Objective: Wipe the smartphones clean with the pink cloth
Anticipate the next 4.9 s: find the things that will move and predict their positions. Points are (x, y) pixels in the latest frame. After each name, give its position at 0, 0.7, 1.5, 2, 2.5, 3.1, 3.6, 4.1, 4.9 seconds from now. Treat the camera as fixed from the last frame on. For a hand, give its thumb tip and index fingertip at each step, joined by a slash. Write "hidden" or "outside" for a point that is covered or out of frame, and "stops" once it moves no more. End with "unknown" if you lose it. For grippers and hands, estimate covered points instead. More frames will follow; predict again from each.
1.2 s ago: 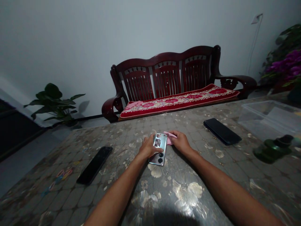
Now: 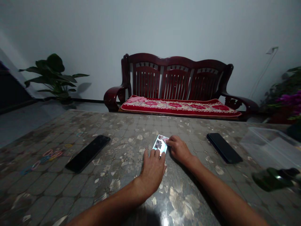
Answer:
silver smartphone: (159, 149) (157, 149) (156, 151) (155, 152) (153, 154) (153, 155) (154, 155) (158, 158) (162, 162)
pink cloth: (166, 140) (162, 141) (162, 143) (160, 141) (152, 145) (147, 147) (147, 148) (150, 143) (156, 145)
left hand: (165, 164)/(164, 153) (160, 161)/(162, 155) (156, 162)/(158, 155) (154, 163)/(155, 156) (149, 163)/(151, 156) (148, 164)/(151, 157) (148, 165)/(151, 158) (148, 163)/(152, 155) (160, 166)/(159, 159)
right hand: (171, 145)/(165, 144) (165, 143)/(160, 144) (168, 145)/(162, 147) (165, 145)/(160, 145) (154, 151)/(150, 150) (150, 152)/(145, 151) (150, 151)/(145, 152) (155, 149)/(147, 148) (159, 147)/(154, 149)

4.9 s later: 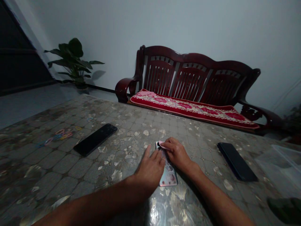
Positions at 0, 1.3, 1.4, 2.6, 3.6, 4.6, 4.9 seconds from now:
silver smartphone: (166, 163) (165, 163) (165, 163) (163, 164) (161, 161) (159, 159) (161, 158)
pink cloth: (162, 144) (163, 145) (163, 145) (155, 148) (168, 142) (174, 157) (176, 158)
left hand: (163, 167)/(163, 159) (172, 188)/(170, 163) (173, 188)/(170, 162) (170, 187)/(167, 164) (165, 191)/(169, 164) (150, 163)/(169, 157) (156, 169)/(165, 153)
right hand: (165, 147)/(160, 148) (167, 148)/(162, 150) (167, 148)/(162, 151) (159, 148)/(158, 152) (173, 144)/(168, 144) (177, 159)/(171, 159) (179, 162)/(173, 160)

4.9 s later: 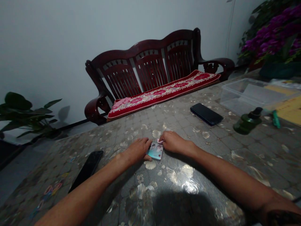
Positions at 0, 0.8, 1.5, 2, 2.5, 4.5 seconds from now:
silver smartphone: (150, 149) (152, 143) (149, 142) (145, 143) (140, 141) (140, 139)
pink cloth: (160, 142) (163, 134) (163, 132) (153, 131) (145, 127) (150, 124)
left hand: (150, 160)/(152, 144) (156, 146)/(146, 142) (148, 149)/(149, 138) (145, 145)/(149, 137) (139, 144)/(145, 137) (142, 136)/(141, 137)
right hand: (164, 143)/(160, 145) (164, 136)/(162, 137) (165, 133)/(160, 135) (156, 135)/(150, 134) (150, 130)/(144, 128) (150, 124)/(146, 122)

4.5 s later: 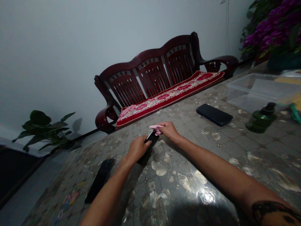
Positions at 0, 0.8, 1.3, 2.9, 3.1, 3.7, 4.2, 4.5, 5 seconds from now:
silver smartphone: (148, 145) (145, 140) (143, 137) (158, 145) stops
pink cloth: (156, 129) (153, 125) (154, 137) (163, 130) (159, 129) (156, 134) (155, 131) (151, 137) (151, 137)
left hand: (149, 142)/(149, 143) (145, 137)/(145, 139) (141, 132)/(140, 132) (150, 148)/(152, 141) (158, 153)/(159, 146) (163, 159)/(164, 151) (160, 158)/(164, 152) stops
right hand: (156, 129)/(153, 128) (157, 125)/(149, 124) (157, 139)/(155, 142) (162, 128)/(160, 127) (161, 129)/(157, 129) (158, 135)/(157, 137) (155, 132)/(155, 134) (154, 137)/(153, 140) (155, 137)/(152, 140)

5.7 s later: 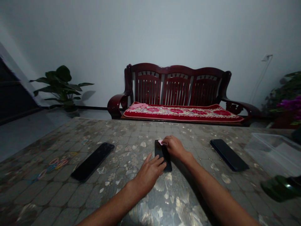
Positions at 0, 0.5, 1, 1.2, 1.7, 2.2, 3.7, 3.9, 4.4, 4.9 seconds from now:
pink cloth: (161, 143) (163, 144) (163, 146) (163, 142) (164, 141) (162, 150) (154, 159) (157, 158) (160, 162) (165, 166)
left hand: (160, 171)/(167, 166) (160, 171)/(167, 166) (158, 170)/(167, 166) (157, 170)/(167, 166) (160, 162)/(160, 151) (158, 170)/(160, 143) stops
right hand: (165, 145)/(161, 145) (168, 146)/(162, 146) (168, 149)/(162, 149) (167, 145)/(162, 145) (168, 144)/(163, 143) (167, 152)/(163, 154) (160, 163)/(157, 165) (163, 161)/(160, 163) (165, 164)/(164, 168) (169, 170)/(167, 172)

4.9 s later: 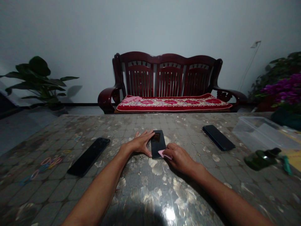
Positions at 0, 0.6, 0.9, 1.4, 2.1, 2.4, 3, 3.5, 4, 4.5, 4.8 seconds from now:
pink cloth: (162, 153) (161, 154) (160, 153) (159, 151) (160, 147) (161, 141) (163, 138) (165, 136) (168, 147) (174, 146) (174, 144)
left hand: (153, 158)/(155, 134) (153, 159)/(155, 134) (153, 159)/(155, 134) (153, 158)/(155, 134) (153, 158)/(155, 134) (152, 158)/(155, 134) (152, 158)/(155, 134) (152, 158)/(155, 134) (151, 158)/(155, 134) (155, 155)/(151, 139) (154, 157)/(163, 139)
right hand: (165, 156)/(164, 158) (165, 157)/(164, 159) (163, 156)/(163, 158) (162, 155)/(161, 157) (163, 151)/(162, 153) (163, 143)/(162, 145) (167, 140)/(165, 141) (166, 137)/(166, 138) (169, 149)/(169, 150) (172, 144)/(171, 149) (172, 141)/(171, 146)

